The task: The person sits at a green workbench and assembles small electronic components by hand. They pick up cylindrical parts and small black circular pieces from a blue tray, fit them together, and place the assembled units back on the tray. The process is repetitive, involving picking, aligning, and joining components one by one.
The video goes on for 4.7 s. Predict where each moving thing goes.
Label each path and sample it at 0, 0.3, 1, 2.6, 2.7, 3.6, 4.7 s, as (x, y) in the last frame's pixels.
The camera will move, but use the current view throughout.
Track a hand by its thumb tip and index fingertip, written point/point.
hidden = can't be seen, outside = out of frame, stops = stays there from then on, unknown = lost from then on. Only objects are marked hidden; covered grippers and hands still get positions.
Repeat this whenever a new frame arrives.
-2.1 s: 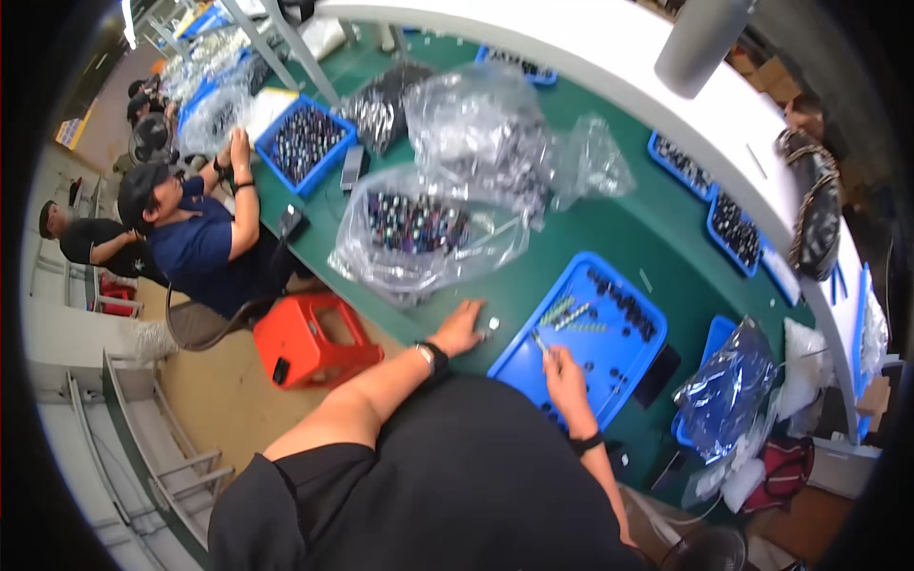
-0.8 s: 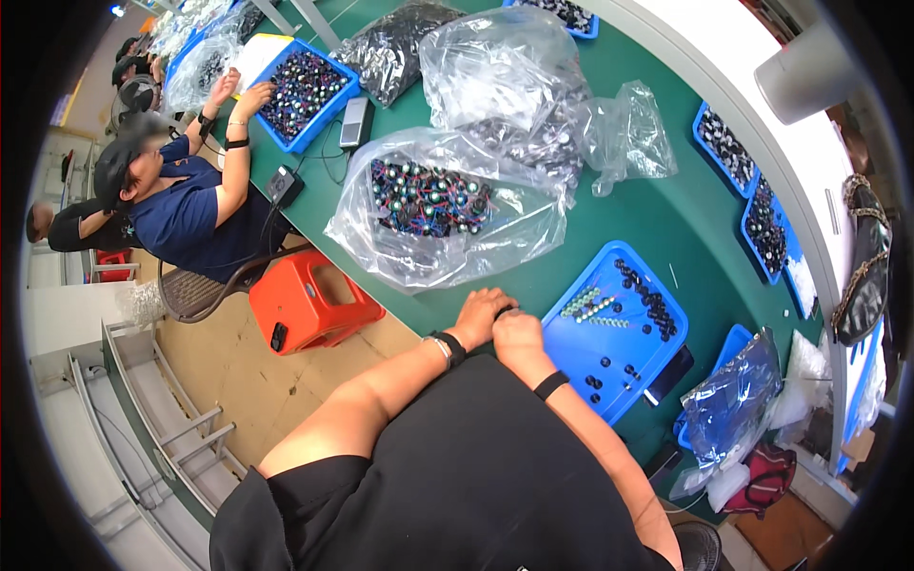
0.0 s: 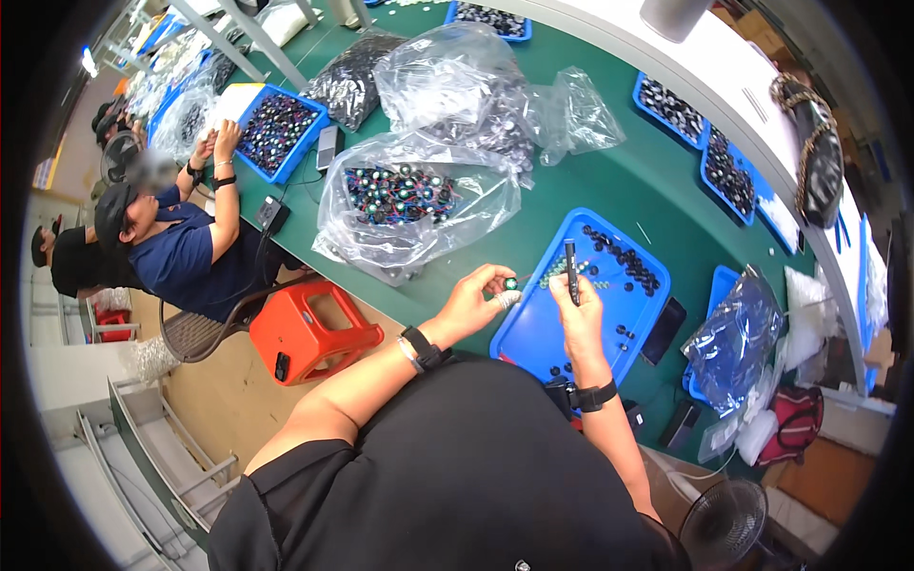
black metal rod tool: (573, 271) (564, 295) (550, 293) (628, 318) stops
small black round cap: (510, 284) (533, 313) (517, 308) hidden hidden hidden hidden
left hand: (518, 298)/(514, 277) (541, 327)/(547, 307) (515, 310)/(520, 294) (485, 253)/(471, 234) (475, 243)/(458, 226) (570, 325)/(586, 307) (540, 298)/(544, 288)
right hand: (554, 279)/(553, 278) (551, 310)/(544, 306) (541, 311)/(542, 304) (581, 358)/(589, 343) (581, 358)/(589, 343) (590, 368)/(601, 356) (595, 302)/(592, 298)

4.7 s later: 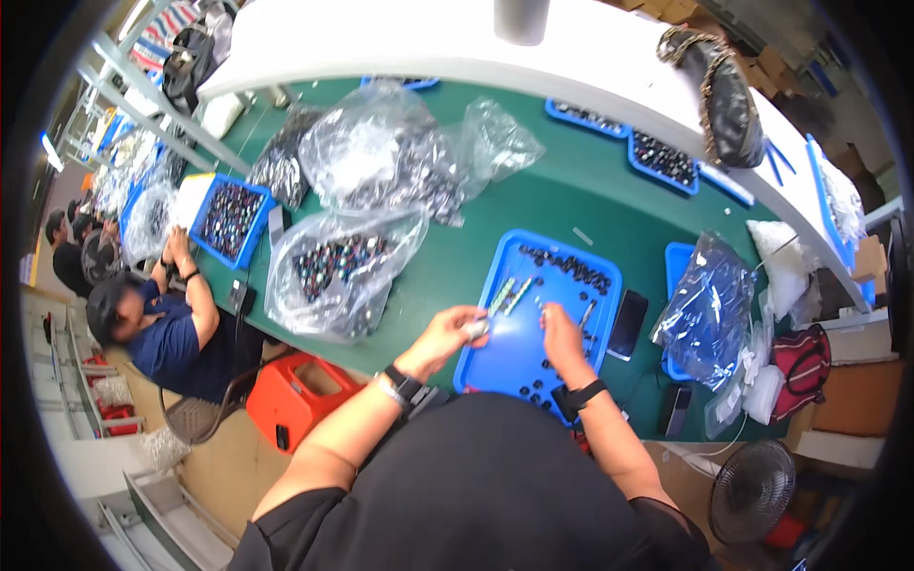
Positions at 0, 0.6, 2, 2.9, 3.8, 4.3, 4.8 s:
black metal rod tool: (587, 315) (587, 315) (587, 315) (585, 313) (449, 333) (434, 332) (552, 325)
strip of round green circuit boards: (541, 305) (527, 337) (522, 342) (583, 324) hidden hidden hidden
small black round cap: (484, 315) (518, 332) (514, 332) (443, 334) (440, 331) (449, 330) (460, 328)
left hand: (483, 326)/(488, 315) (514, 344)/(522, 321) (514, 329)/(514, 321) (440, 333)/(440, 325) (440, 340)/(441, 323) (440, 336)/(441, 323) (465, 340)/(462, 321)
right hand: (546, 316)/(544, 313) (533, 341)/(529, 340) (522, 346)/(518, 340) (573, 323)/(589, 323) (457, 340)/(460, 333) (445, 341)/(446, 338) (545, 329)/(552, 318)

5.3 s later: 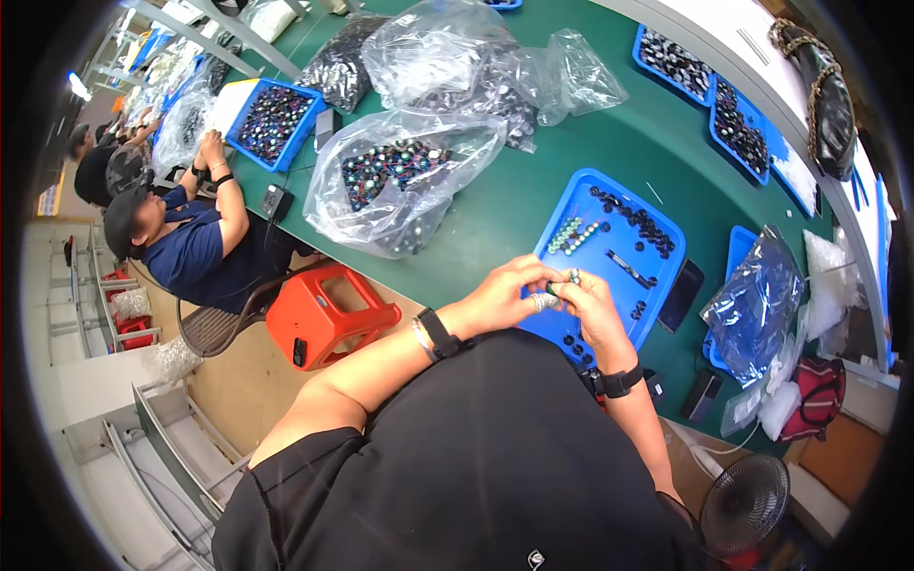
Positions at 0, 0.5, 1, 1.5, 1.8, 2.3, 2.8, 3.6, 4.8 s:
strip of round green circuit boards: (574, 277) (635, 278) (634, 318) (601, 301) (592, 298) (586, 302) (609, 291) (626, 323) (594, 285)
small black round cap: hidden hidden hidden (590, 296) (585, 293) (577, 294) (505, 255) hidden hidden
left hand: (551, 303)/(563, 280) (393, 186)/(383, 149) (585, 323)/(599, 310) (584, 308)/(598, 289) (577, 306)/(593, 286) (580, 297)/(581, 288) (503, 255)/(502, 252) (472, 214)/(485, 187) (575, 289)/(585, 270)
right hand: (555, 282)/(550, 285) (626, 279)/(621, 276) (633, 321)/(627, 317) (609, 306)/(605, 301) (596, 300)/(594, 299) (587, 302)/(581, 299) (605, 294)/(604, 290) (616, 320)/(626, 313) (600, 291)/(598, 283)

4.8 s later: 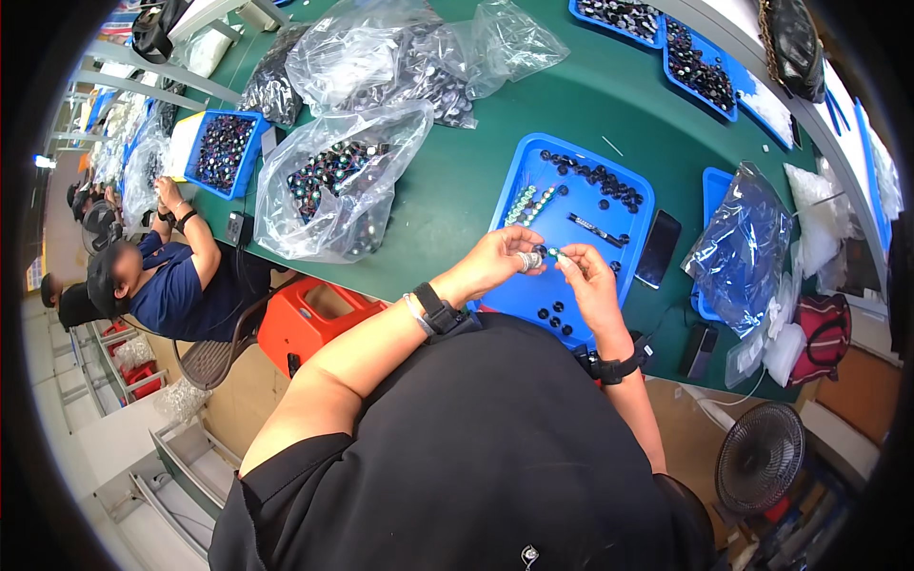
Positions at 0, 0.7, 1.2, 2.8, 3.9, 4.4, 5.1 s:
strip of round green circuit boards: (556, 254) (545, 266) (531, 272) (561, 262) (548, 266) (535, 268) (563, 288)
small black round cap: (541, 250) (536, 262) (518, 234) hidden hidden hidden hidden
small black round cap: hidden hidden hidden (543, 257) (539, 262) (515, 234) (242, 170)
left hand: (534, 262)/(544, 240) (534, 272)/(543, 252) (514, 240)/(515, 230) (541, 270)/(549, 248) (537, 275)/(542, 256) (512, 242)/(515, 229) (259, 174)/(242, 160)
right hand: (562, 260)/(560, 252) (548, 265)/(545, 265) (538, 275)/(533, 271) (566, 264)/(561, 258) (550, 269)/(550, 270) (537, 270)/(532, 268) (577, 282)/(574, 285)

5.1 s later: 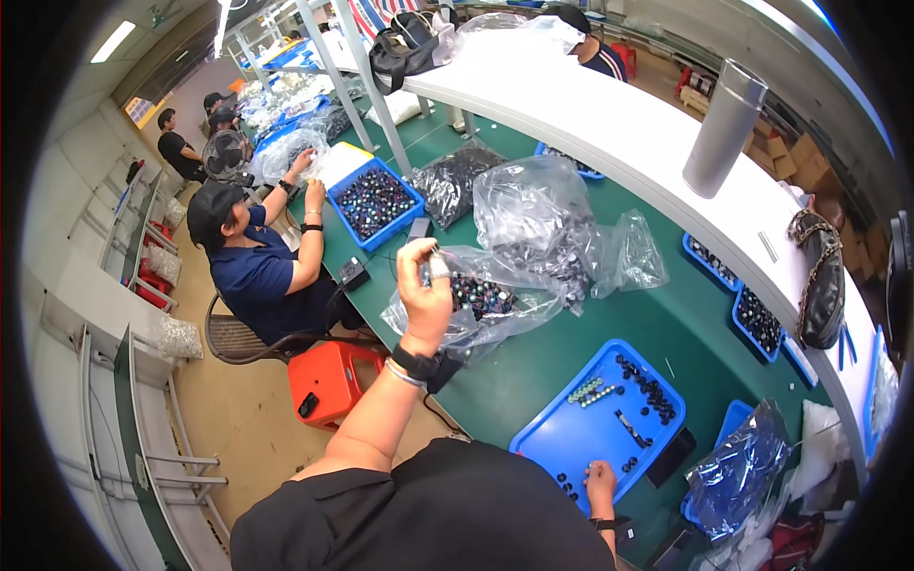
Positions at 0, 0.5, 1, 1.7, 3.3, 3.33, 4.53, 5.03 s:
strip of round green circuit boards: (585, 463) (590, 477) (568, 479) (563, 467) hidden hidden (595, 430) (590, 436)
left hand: (440, 265)/(438, 246) (550, 386)/(564, 377) (561, 439)/(571, 434) (543, 439)/(552, 436) (589, 440)/(589, 435) (589, 439)/(589, 434) (579, 434)/(588, 422) (578, 440)/(590, 427)
right hand: (595, 464)/(591, 466) (579, 477)/(586, 474) (559, 483)/(567, 474) (556, 470)/(563, 463) (602, 433)/(597, 432) (602, 433)/(598, 432) (600, 436)/(599, 429) (592, 437)/(592, 431)

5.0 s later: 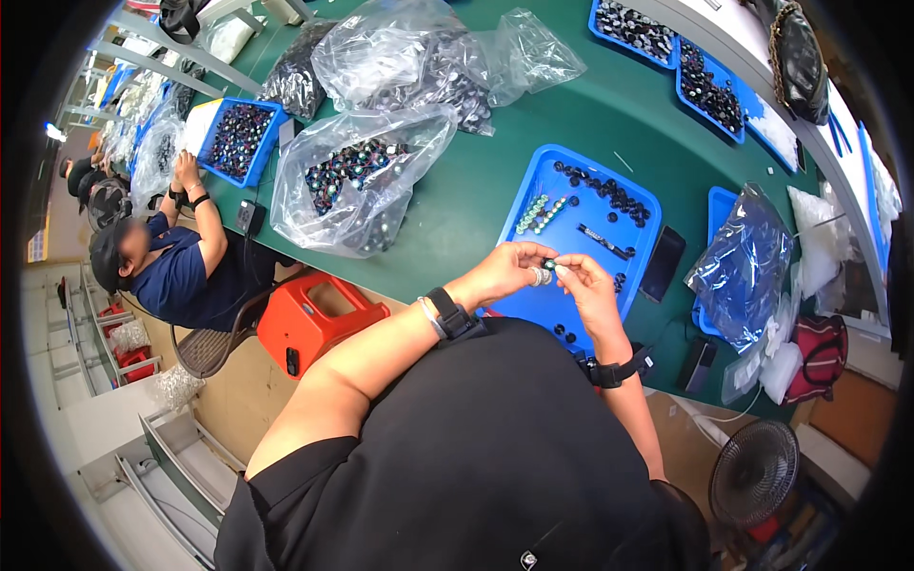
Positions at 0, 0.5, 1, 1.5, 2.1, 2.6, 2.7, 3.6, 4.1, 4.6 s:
black metal rod tool: (604, 243) (604, 243) (604, 243) (599, 239) (510, 245) (477, 251) (474, 250) (592, 245) (615, 230) (615, 230)
strip of round green circuit boards: (557, 268) (552, 270) (556, 272) (609, 260) hidden hidden hidden hidden hidden hidden
small black round cap: (548, 264) (542, 262) (516, 229) (514, 265) (472, 250) (473, 252) (473, 253) (466, 219) hidden hidden
left hand: (545, 277)/(554, 257) (546, 268)/(549, 254) (517, 235)/(513, 228) (516, 268)/(517, 262) (463, 254)/(465, 236) (469, 261)/(471, 244) (470, 261)/(471, 245) (466, 232)/(462, 212) (375, 189)/(359, 158) (521, 266)/(529, 238)
right hand: (560, 269)/(558, 261) (556, 271)/(554, 266) (559, 273)/(556, 271) (600, 256)/(607, 246) (518, 254)/(523, 251) (493, 263)/(493, 253) (488, 267)/(490, 260) (599, 263)/(602, 266) (566, 327)/(576, 315) (568, 304)/(576, 301)

